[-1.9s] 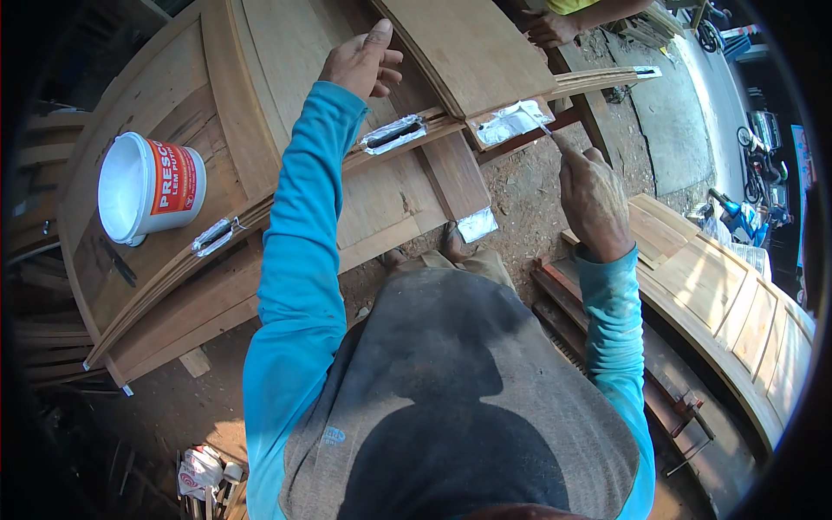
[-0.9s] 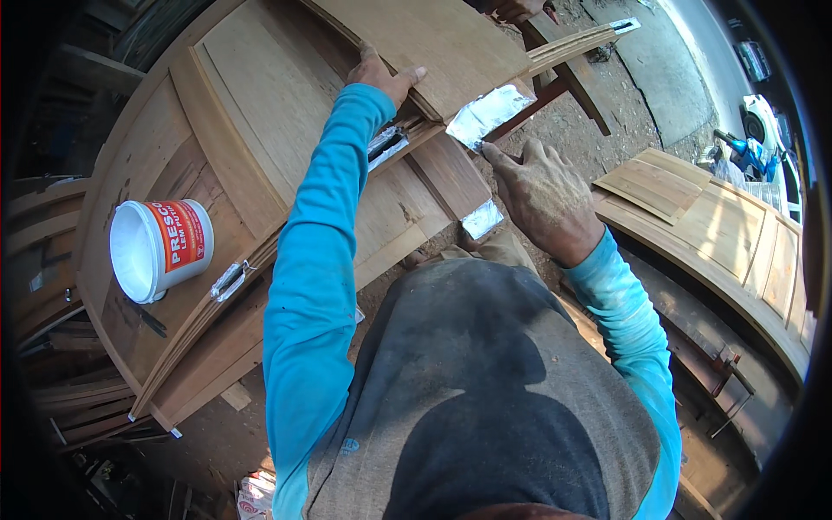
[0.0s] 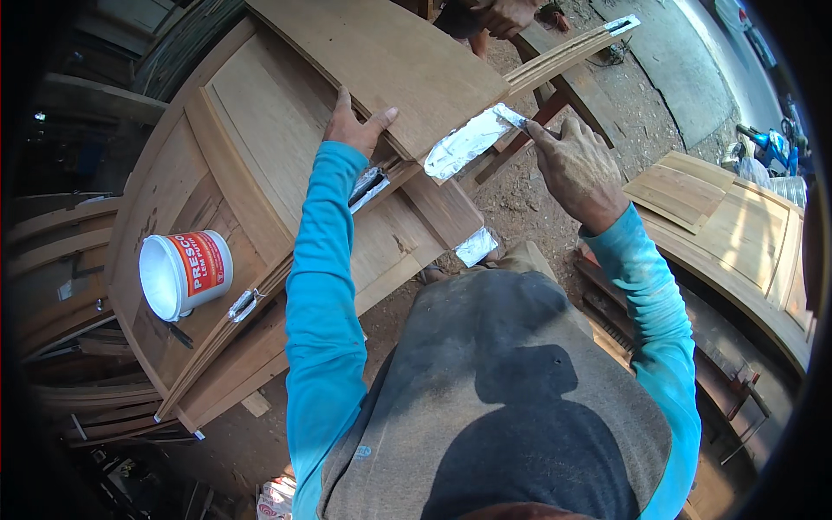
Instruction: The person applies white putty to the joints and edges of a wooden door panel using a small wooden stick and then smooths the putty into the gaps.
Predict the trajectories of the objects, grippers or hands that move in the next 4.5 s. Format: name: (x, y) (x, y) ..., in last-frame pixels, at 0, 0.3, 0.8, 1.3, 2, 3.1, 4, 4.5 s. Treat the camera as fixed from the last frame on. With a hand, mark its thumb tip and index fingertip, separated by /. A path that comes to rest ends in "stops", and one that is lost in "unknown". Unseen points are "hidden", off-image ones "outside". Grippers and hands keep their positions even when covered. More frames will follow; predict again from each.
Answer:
wide wooden plank with tenon: (383, 58) (385, 63) (386, 61) (385, 63) (408, 67) (400, 67) (393, 71) (394, 73)
small wooden putty stick: (520, 123) (516, 128) (518, 127) (513, 144) (493, 172) (467, 170) (461, 147) (481, 147)
left hand: (393, 111)/(341, 93) (390, 115)/(336, 91) (390, 111)/(339, 95) (390, 114)/(337, 90) (401, 105)/(347, 88) (389, 107)/(340, 104) (380, 114)/(337, 120) (374, 119)/(337, 124)
right hand: (548, 153)/(539, 123) (542, 166)/(532, 136) (543, 155)/(533, 131) (538, 173)/(531, 145) (520, 194)/(505, 150) (501, 173)/(479, 154) (499, 140)/(485, 131) (520, 148)/(508, 138)

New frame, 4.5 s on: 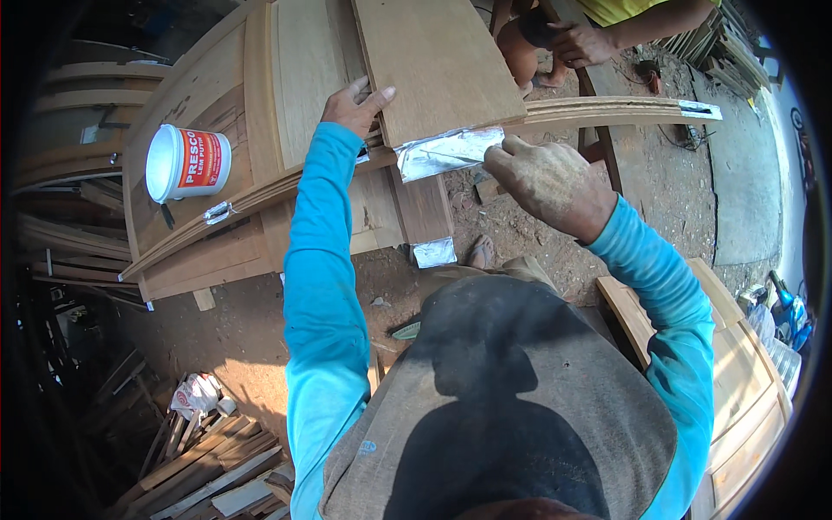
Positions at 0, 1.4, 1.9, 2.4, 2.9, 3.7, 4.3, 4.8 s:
wide wooden plank with tenon: (432, 55) (434, 14) (432, 17) (429, 33) (431, 32) (429, 24) stops
small wooden putty stick: (471, 161) (491, 161) (504, 146) (512, 121) (465, 160) (472, 172) (515, 154) (532, 139)
left hand: (393, 92)/(365, 82) (403, 91)/(393, 81) (403, 88)/(384, 78) (392, 88)/(367, 85) (399, 89)/(367, 85) (412, 89)/(378, 82) (414, 87)/(384, 78) (409, 89)/(378, 82)
right hand: (512, 180)/(503, 164) (512, 200)/(514, 176) (541, 157)/(535, 146) (538, 130)/(543, 122) (508, 175)/(495, 158) (504, 189)/(488, 173) (563, 187)/(532, 153) (577, 169)/(549, 137)

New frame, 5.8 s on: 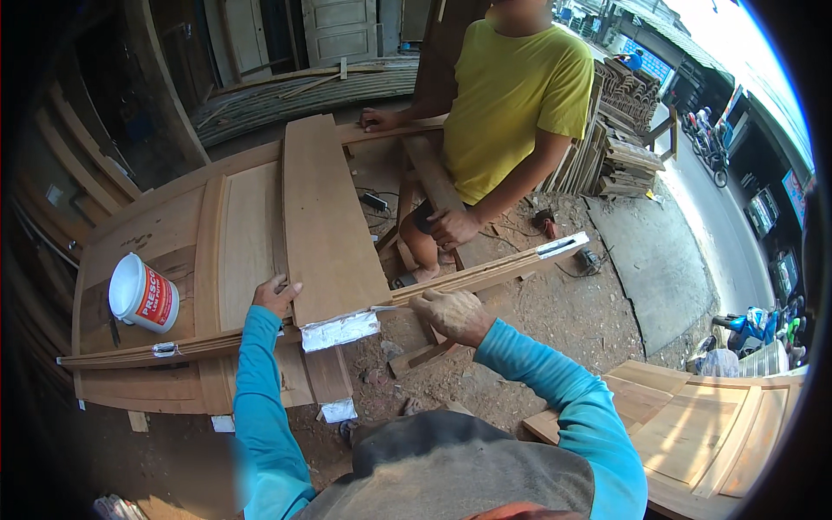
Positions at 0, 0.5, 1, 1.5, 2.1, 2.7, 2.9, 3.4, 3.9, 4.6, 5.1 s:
wide wooden plank with tenon: (330, 214) (324, 221) (321, 225) (318, 221) (327, 233) (331, 239) (328, 240) (327, 241) (326, 214) stops
small wooden putty stick: (400, 305) (421, 309) (407, 317) (347, 323) (399, 321) (393, 324) (387, 314) (363, 316) (391, 334) (434, 341) (427, 366)
left hand: (298, 286)/(285, 277) (295, 285)/(279, 278) (299, 285)/(281, 278) (303, 283)/(281, 276) (301, 282)/(284, 275) (299, 281)/(283, 275) (296, 282)/(281, 275) (296, 281)/(283, 276) (297, 287)/(284, 280) (301, 285)/(287, 274) (312, 265)/(309, 268)
right hand: (429, 314)/(421, 306) (444, 317)/(444, 308) (431, 321)/(430, 316) (363, 320)/(360, 313) (421, 327)/(424, 319) (429, 334)/(402, 316) (425, 323)/(398, 309) (396, 323)/(372, 310) (420, 344)/(394, 329) (454, 359)/(448, 343) (444, 387)/(439, 370)

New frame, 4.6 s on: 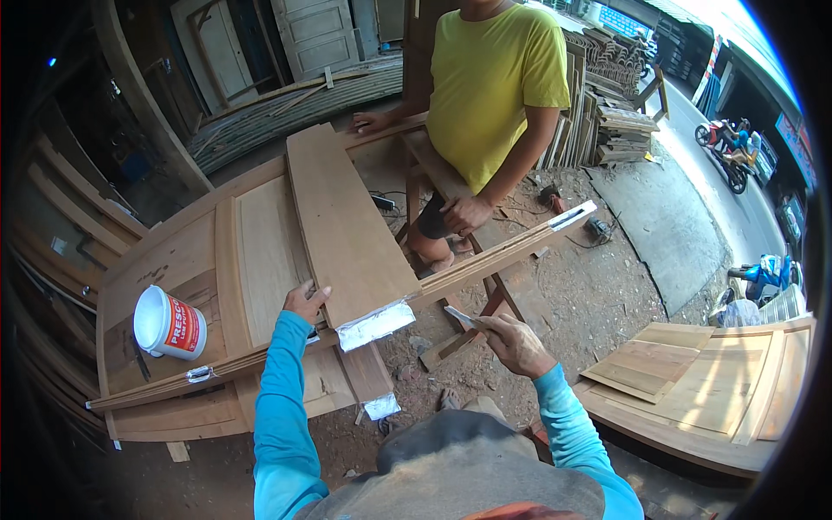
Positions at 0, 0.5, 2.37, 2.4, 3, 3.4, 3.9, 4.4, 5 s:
wide wooden plank with tenon: (345, 218) (349, 216) (345, 209) (346, 209) (355, 189) (357, 204) (386, 199) (401, 206) (385, 194)
small wooden putty stick: (468, 321) (465, 347) (493, 351) (491, 350) (505, 342) (504, 347) (516, 351) (565, 363) (497, 305)
left hand: (330, 288)/(314, 281) (337, 268)/(334, 272) (335, 225)/(305, 223) (338, 224)/(308, 221) (379, 203)/(378, 191) (373, 189)/(385, 205) (442, 194)/(434, 211) (487, 239)/(464, 246) (351, 285)/(350, 274)
right hand: (489, 335)/(481, 321) (484, 364)/(477, 348) (507, 365)/(503, 356) (506, 363)/(501, 354) (517, 356)/(512, 349) (517, 360)/(511, 350) (528, 365)/(523, 351) (567, 368)/(566, 363) (504, 330)/(501, 316)

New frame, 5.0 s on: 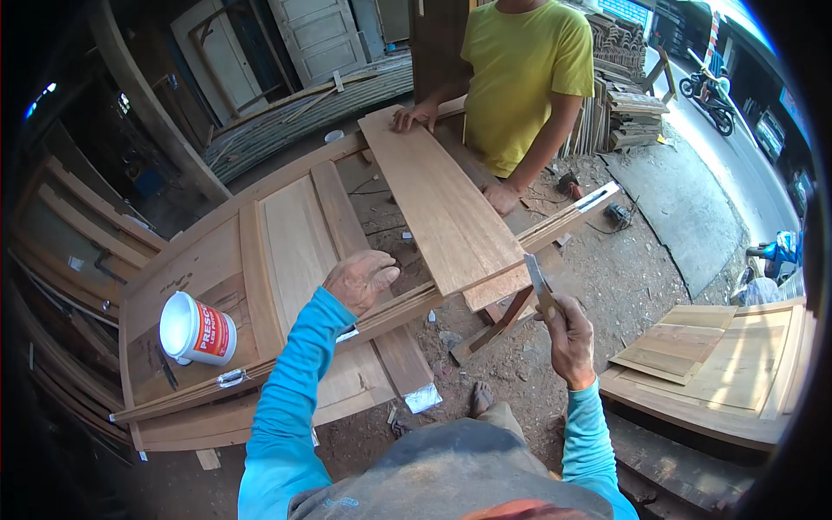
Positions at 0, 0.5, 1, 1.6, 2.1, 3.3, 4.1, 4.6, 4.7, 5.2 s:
small wooden putty stick: (542, 289) (195, 321) (195, 319) (194, 302) (183, 305) (528, 295) (536, 292) (517, 300) (500, 310) (496, 309)
left hand: (398, 273)/(395, 263) (324, 443)/(319, 425) (289, 488)/(287, 482) (287, 480)/(282, 475) (288, 484)/(284, 478) (374, 425)/(374, 413) (357, 423)/(358, 413) (374, 419)/(373, 407) stops
right hand: (549, 313)/(546, 299) (212, 309)/(204, 307) (196, 311)/(200, 309) (194, 300)/(200, 292) (183, 303)/(190, 298) (543, 322)/(534, 301) (543, 316)/(543, 295) (523, 322)/(523, 307) (513, 332)/(512, 316) (508, 332)/(506, 311)

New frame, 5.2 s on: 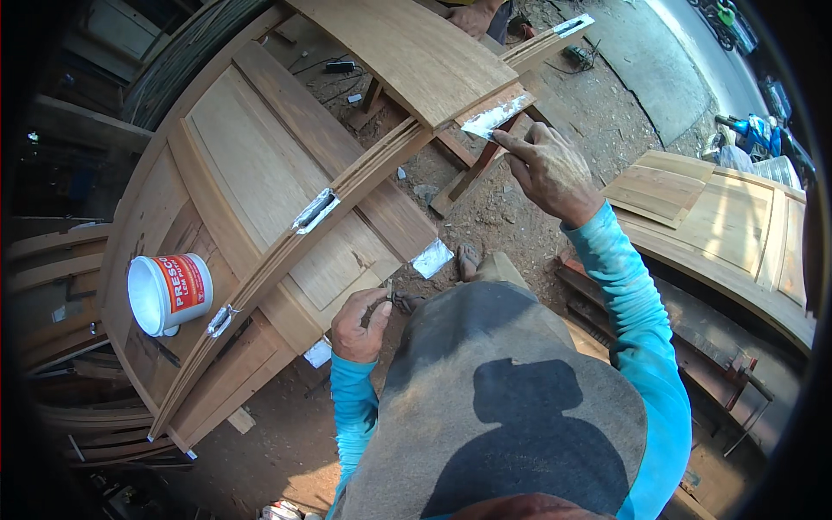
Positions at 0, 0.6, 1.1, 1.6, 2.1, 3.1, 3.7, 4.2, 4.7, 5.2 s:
small wooden putty stick: (491, 136) (532, 102) (408, 109) (132, 279) (147, 282) (158, 247) (536, 113) (525, 108) (499, 122) (505, 129)
left hand: (388, 305)/(383, 292) (390, 291)/(388, 281) (387, 289)/(385, 279) (346, 363)/(330, 351) (332, 403)/(321, 398) (340, 375)/(335, 363) (442, 302)/(432, 288) (436, 288)/(424, 274) (387, 287)/(384, 271) (376, 287)/(370, 272)
right hand: (513, 160)/(503, 137) (547, 126)/(542, 107) (472, 122)/(449, 106) (128, 264)/(126, 263) (145, 288)/(148, 270) (140, 242)/(148, 248) (560, 125)/(544, 103) (554, 133)/(534, 112) (530, 141)/(512, 121) (531, 152)/(513, 133)

